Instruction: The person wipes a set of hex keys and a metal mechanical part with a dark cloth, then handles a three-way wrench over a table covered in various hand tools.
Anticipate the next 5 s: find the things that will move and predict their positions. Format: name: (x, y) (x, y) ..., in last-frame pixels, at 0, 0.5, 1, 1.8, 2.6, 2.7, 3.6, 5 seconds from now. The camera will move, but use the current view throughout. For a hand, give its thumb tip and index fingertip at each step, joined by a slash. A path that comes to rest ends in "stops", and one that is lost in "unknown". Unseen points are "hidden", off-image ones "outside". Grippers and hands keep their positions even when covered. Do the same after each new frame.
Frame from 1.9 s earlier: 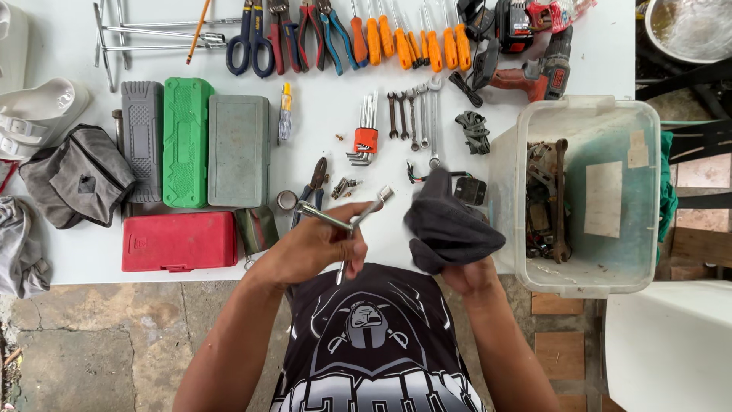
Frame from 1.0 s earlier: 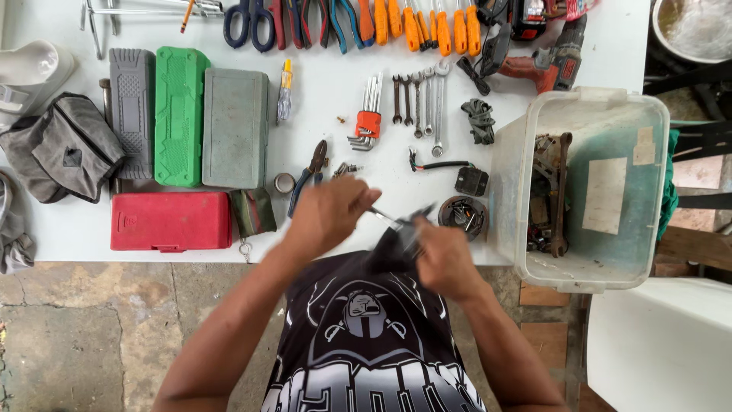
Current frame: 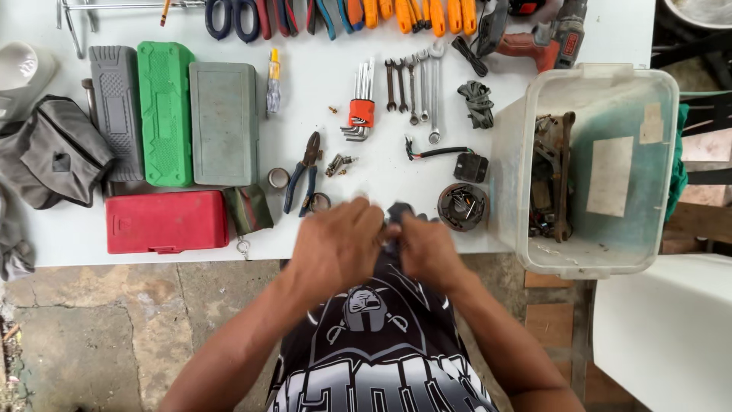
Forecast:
three-way socket wrench: (387, 230) (386, 224) (370, 210) (349, 231) (361, 230) (362, 230) (388, 230) (395, 173)
dark wiping cloth: (398, 223) (410, 219) (394, 231) (399, 202) (402, 205) (402, 205) (388, 206) (388, 206)
left hand: (388, 228)/(369, 226) (380, 232)/(374, 235) (348, 214)/(342, 221) (327, 234)/(336, 224) (344, 243)/(349, 226) (346, 242)/(351, 224) (384, 263)/(393, 241) (207, 368)/(220, 343)
right hand: (404, 236)/(399, 230) (397, 230)/(404, 231) (397, 236)/(405, 235) (403, 212)/(413, 202) (409, 227)/(412, 205) (409, 227)/(412, 205) (457, 191)/(422, 202) (395, 169)/(387, 171)

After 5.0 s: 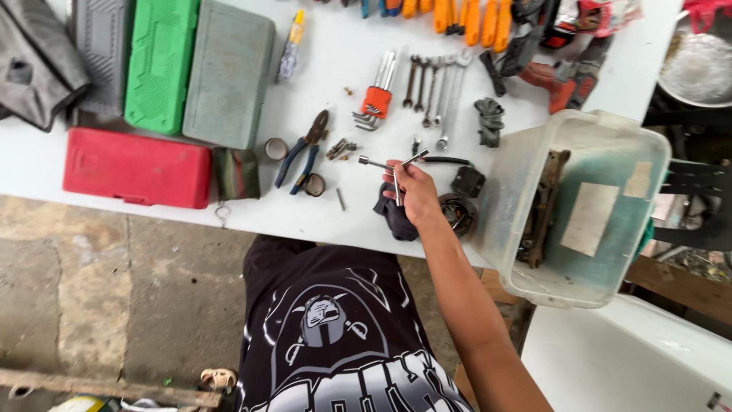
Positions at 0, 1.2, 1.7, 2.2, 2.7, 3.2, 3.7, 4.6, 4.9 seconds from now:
three-way socket wrench: (396, 169) (398, 182) (389, 172) (378, 159) stops
bunch of small bolts and metal bits: (341, 149) (341, 149) (341, 149) (349, 150) (346, 160) (342, 163) (342, 155) (361, 227) (371, 232)
left hand: (196, 364)/(215, 337) (277, 205)/(275, 202) (297, 184)/(296, 181) (341, 156)/(339, 150) (335, 147)/(337, 146) (315, 159)/(314, 153) (328, 158)/(325, 152) (315, 190)/(318, 184) (328, 177)/(333, 164)
right hand: (398, 166)/(388, 166) (403, 195)/(414, 188) (398, 178)/(403, 175) (335, 208)/(346, 206) (367, 192)/(370, 184) (350, 163)/(349, 155) (349, 158)/(354, 158) (362, 211)/(357, 220) (375, 223)/(368, 224)

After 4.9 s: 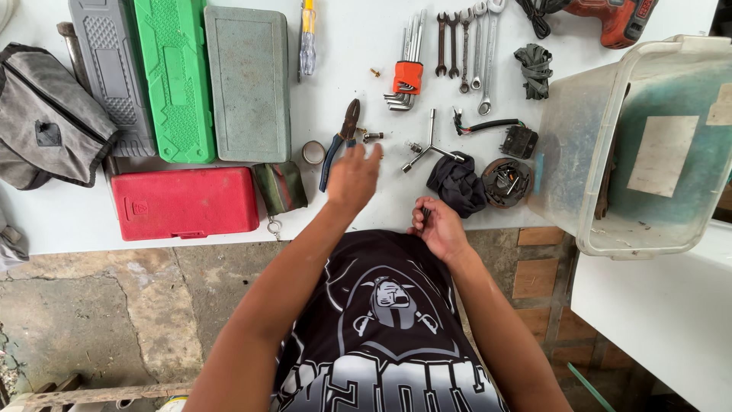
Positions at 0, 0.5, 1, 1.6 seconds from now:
bunch of small bolts and metal bits: (424, 214) (430, 225) (441, 199) (448, 208)
left hand: (371, 166)/(375, 151) (352, 138)/(353, 137) (359, 110)/(366, 109) (356, 127)/(364, 126)
right hand: (427, 204)/(420, 207) (434, 215)/(427, 216) (446, 193)/(438, 191) (452, 200)/(445, 198)

